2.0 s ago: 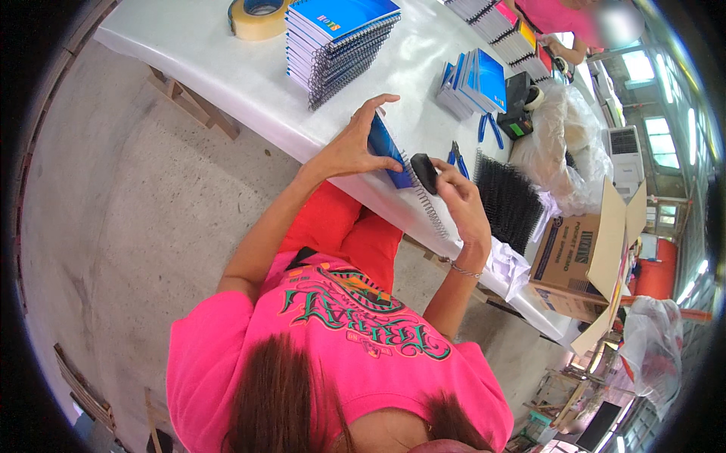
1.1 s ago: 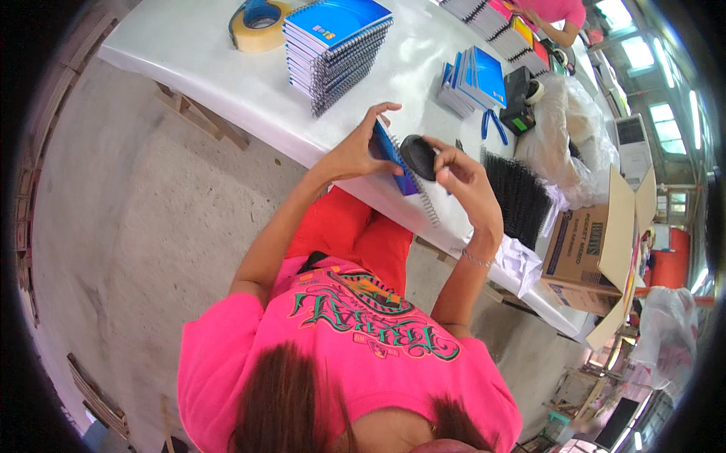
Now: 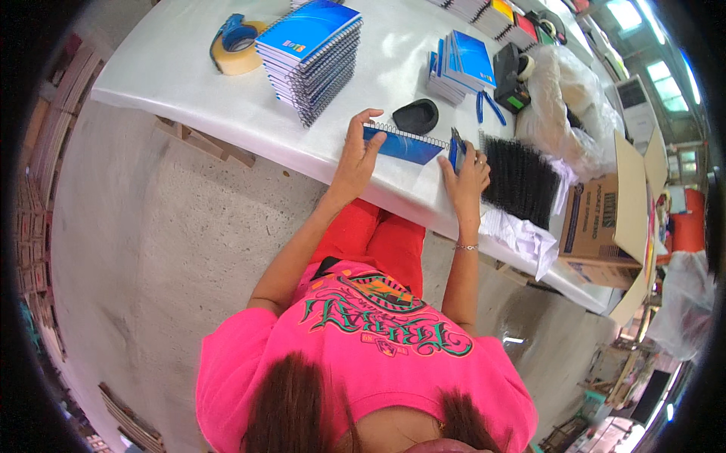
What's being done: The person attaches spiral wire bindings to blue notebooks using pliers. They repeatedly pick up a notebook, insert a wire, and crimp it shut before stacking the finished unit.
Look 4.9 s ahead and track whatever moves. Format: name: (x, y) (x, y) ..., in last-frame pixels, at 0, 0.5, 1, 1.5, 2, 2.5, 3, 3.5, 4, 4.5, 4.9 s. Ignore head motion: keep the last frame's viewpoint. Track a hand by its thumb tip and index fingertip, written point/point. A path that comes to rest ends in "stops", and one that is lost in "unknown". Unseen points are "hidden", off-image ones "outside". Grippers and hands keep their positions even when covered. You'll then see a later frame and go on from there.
blue notebook: (404, 146) (404, 151) (409, 150) (413, 153) (414, 149) outside outside (310, 32) (310, 32) (313, 26) (313, 26)
blue-handled pliers: (457, 148) (458, 176) (391, 175) (385, 182) (398, 197) (453, 152) (451, 151) (450, 151) (450, 152) (451, 151) (456, 156)
black spiral wire: (411, 136) (413, 143) (415, 138) (415, 139) (410, 136) outside outside (333, 36) stops
left hand: (385, 136)/(376, 115) (382, 138)/(378, 128) (375, 143)/(375, 134) (372, 146)/(374, 136) (371, 147)/(373, 133) outside outside (351, 7)/(357, 19) (361, 17)/(360, 25) (359, 26)/(360, 25) (409, 58)/(418, 34)
right hand: (446, 157)/(468, 142) (438, 181)/(460, 155) (371, 199)/(389, 163) (363, 198)/(382, 164) (404, 187)/(383, 173) (439, 155)/(452, 140) (437, 157)/(449, 141) (437, 157)/(447, 140) (436, 156)/(447, 141) (439, 151)/(451, 137) (482, 72)/(485, 76)

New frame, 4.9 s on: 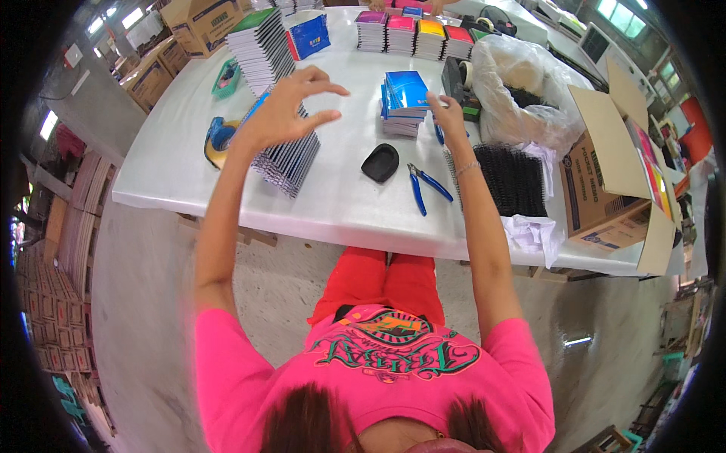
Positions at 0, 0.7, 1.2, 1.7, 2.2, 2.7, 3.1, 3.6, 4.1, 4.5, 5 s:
blue notebook: (408, 89) (374, 142) (366, 203) (363, 206) (364, 205) (360, 206) (361, 200) (362, 200) (362, 195) (364, 195) (352, 196)
black spiral wire: hidden hidden hidden (544, 193) (547, 189) (451, 213) (417, 205) (418, 207) (428, 202) (425, 196) (412, 206)
left hand: (337, 119)/(341, 96) (364, 151)/(365, 137) (359, 205)/(358, 189) (394, 210)/(365, 193) (391, 208)/(367, 195) (391, 209)/(370, 198) (392, 209)/(376, 197) (392, 211)/(378, 195) (374, 195)/(367, 180) (367, 192)/(355, 175) (355, 198)/(339, 180)
right hand: (428, 97)/(435, 99) (439, 170)/(447, 158) (532, 205)/(541, 202) (533, 206)/(540, 203) (544, 202)/(547, 201) (477, 190)/(477, 183) (403, 208)/(409, 199) (399, 207)/(403, 195) (399, 197)/(402, 192) (397, 192)/(400, 191) (416, 185)/(419, 165)

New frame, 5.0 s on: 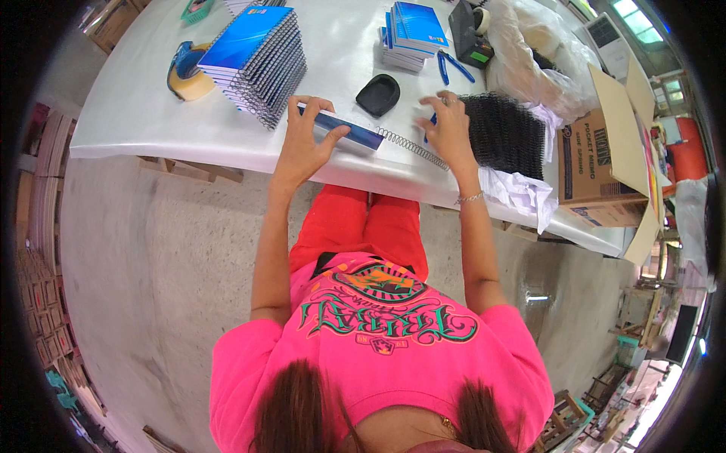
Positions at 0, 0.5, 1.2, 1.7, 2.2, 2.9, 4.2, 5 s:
blue notebook: (345, 129) (343, 130) (344, 132) (348, 134) (356, 136) (362, 139) (366, 141) (365, 126)
black rounded pad tool: (378, 95) (400, 106) (388, 135) (388, 137) (394, 131) (383, 129) (366, 111) (404, 102)
black spiral wire: (413, 147) (403, 153) (396, 165) (393, 164) (391, 152) (382, 148) (381, 143) (370, 115)
left hand: (348, 132)/(329, 111) (359, 141)/(327, 101) (359, 143)/(330, 102) (367, 151)/(322, 80) (370, 151)/(335, 84) (368, 150)/(345, 87) (370, 150)/(348, 89) (344, 124)/(341, 114)
right hand: (413, 125)/(419, 103) (422, 106)/(396, 106) (401, 144)/(395, 137) (402, 147)/(404, 146) (400, 148)/(405, 140) (389, 137)/(397, 129) (382, 110)/(381, 113) (427, 111)/(433, 106)

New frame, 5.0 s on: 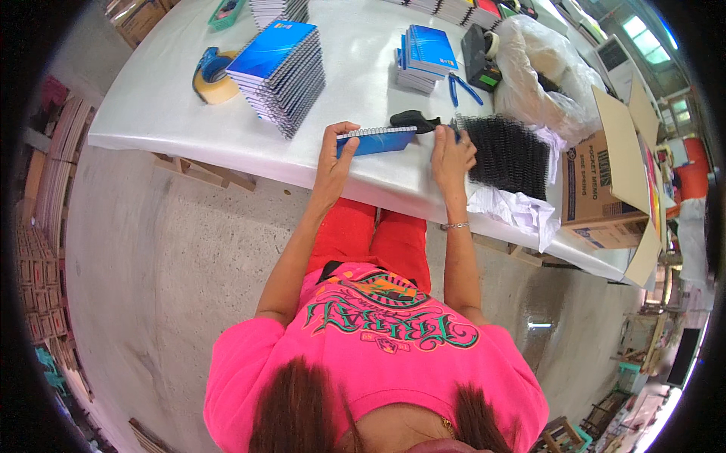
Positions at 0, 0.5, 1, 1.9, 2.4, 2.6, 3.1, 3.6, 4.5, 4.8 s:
blue notebook: (377, 142) (350, 126) (346, 125) (344, 121) (345, 122) (346, 123) (350, 122) (327, 95) (272, 45) (273, 46)
black rounded pad tool: (414, 121) (386, 123) stops
blue-handled pliers: (458, 133) (450, 136) (474, 137) (349, 156) (340, 154) (342, 156) (355, 171) (442, 128) (436, 134) (437, 134)
black spiral wire: (381, 131) (356, 111) (349, 108) (349, 105) (349, 108) (349, 109) (354, 110) (327, 68) (250, 36) (251, 37)
left hand: (356, 139)/(355, 129) (326, 129)/(323, 125) (328, 132)/(324, 126) (328, 132)/(324, 118) (320, 142)/(324, 120) (319, 141)/(324, 121) (326, 143)/(328, 123) (300, 105)/(289, 86) (233, 48)/(232, 53) (228, 42)/(240, 45)
right hand: (435, 131)/(442, 127) (427, 150)/(446, 131) (479, 156)/(468, 149) (347, 176)/(354, 137) (341, 173)/(344, 138) (340, 174)/(343, 140) (355, 153)/(343, 163) (428, 139)/(442, 120) stops

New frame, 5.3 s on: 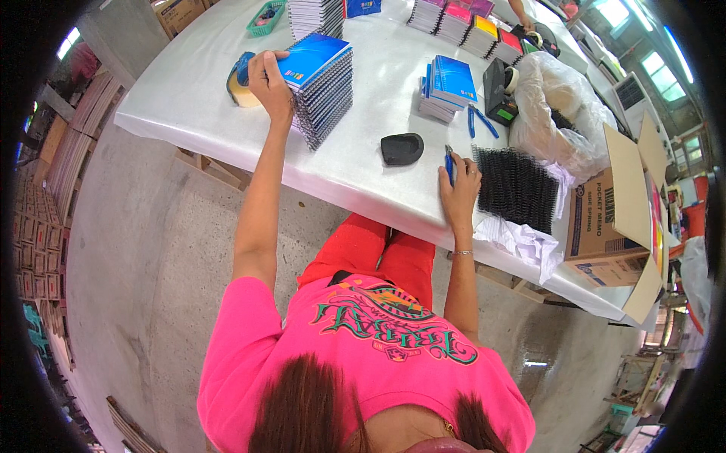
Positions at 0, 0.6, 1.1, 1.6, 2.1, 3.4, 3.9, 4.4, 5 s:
blue notebook: (455, 78) (455, 78) (474, 77) (419, 149) (384, 172) (381, 176) (383, 172) (387, 170) (388, 166)
black spiral wire: hidden hidden hidden hidden (554, 205) (565, 205) (458, 205) (440, 197) (450, 190)
left hand: (269, 53)/(284, 56) (254, 58)/(268, 56) (348, 104)/(349, 89) (403, 150)/(404, 138) (398, 184)/(390, 161) (413, 188)/(393, 170) (412, 187)/(395, 169) (414, 186)/(399, 166) (420, 186)/(400, 163)
right hand: (442, 171)/(454, 156) (465, 109)/(475, 103) (471, 92)/(476, 92) (525, 180)/(534, 177) (539, 216)/(547, 216) (564, 216)/(569, 214) (450, 189)/(453, 175) (431, 190)/(428, 184) (431, 185)/(430, 177)

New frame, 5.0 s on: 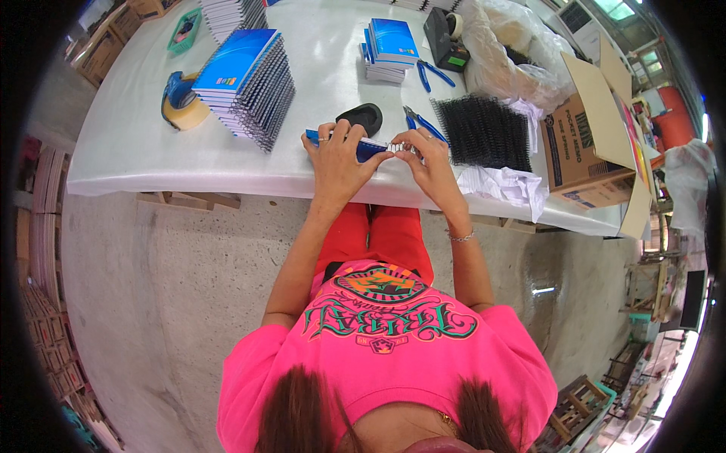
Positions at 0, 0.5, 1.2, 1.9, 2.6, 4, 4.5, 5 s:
blue notebook: (351, 145) (350, 147) (347, 147) (337, 149) (340, 156) stops
black rounded pad tool: (361, 120) (361, 120) (361, 120) (361, 120) (388, 136) (380, 152) (380, 148) (370, 149)
black spiral wire: (421, 153) (427, 153) (419, 151) (401, 160) (402, 174) (385, 169) (370, 162) (365, 157)
left hand: (388, 156)/(362, 138) (380, 150)/(361, 135) (356, 151)/(325, 121) (346, 156)/(322, 128) (359, 165)/(326, 136) (362, 170)/(310, 112) (361, 171)/(315, 114) (361, 170)/(318, 116)
right hand: (400, 152)/(397, 145) (396, 145)/(395, 144) (380, 149)/(382, 143) (372, 152)/(365, 139) (419, 137)/(406, 138) (393, 158)/(393, 152) (386, 159)/(393, 150) (378, 159)/(385, 152)

